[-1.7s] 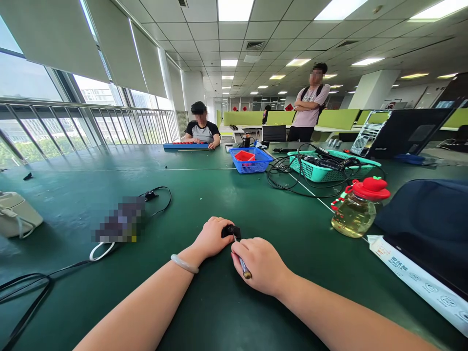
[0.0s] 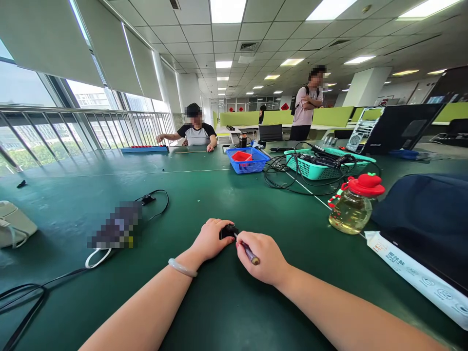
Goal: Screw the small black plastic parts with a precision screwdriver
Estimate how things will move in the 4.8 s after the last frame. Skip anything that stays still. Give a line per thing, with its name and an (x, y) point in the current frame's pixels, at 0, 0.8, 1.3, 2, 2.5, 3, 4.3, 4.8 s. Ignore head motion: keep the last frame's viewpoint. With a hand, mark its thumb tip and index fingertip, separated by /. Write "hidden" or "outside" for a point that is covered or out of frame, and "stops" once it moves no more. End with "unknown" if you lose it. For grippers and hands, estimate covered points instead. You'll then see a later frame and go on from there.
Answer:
precision screwdriver: (247, 250) (254, 243) (241, 265) (247, 254) (251, 236) (261, 223) (252, 239) (262, 228)
left hand: (230, 238)/(234, 226) (233, 238)/(234, 227) (229, 237)/(234, 227) (230, 236)/(235, 225) (233, 236)/(235, 226) (233, 240)/(236, 226) (240, 246)/(240, 229) (239, 244)/(240, 229)
right hand: (240, 244)/(240, 251) (244, 234)/(247, 245) (233, 258)/(236, 262) (239, 246)/(240, 254) (244, 234)/(243, 237) (258, 215)/(255, 225) (246, 234)/(245, 244) (256, 221)/(253, 233)

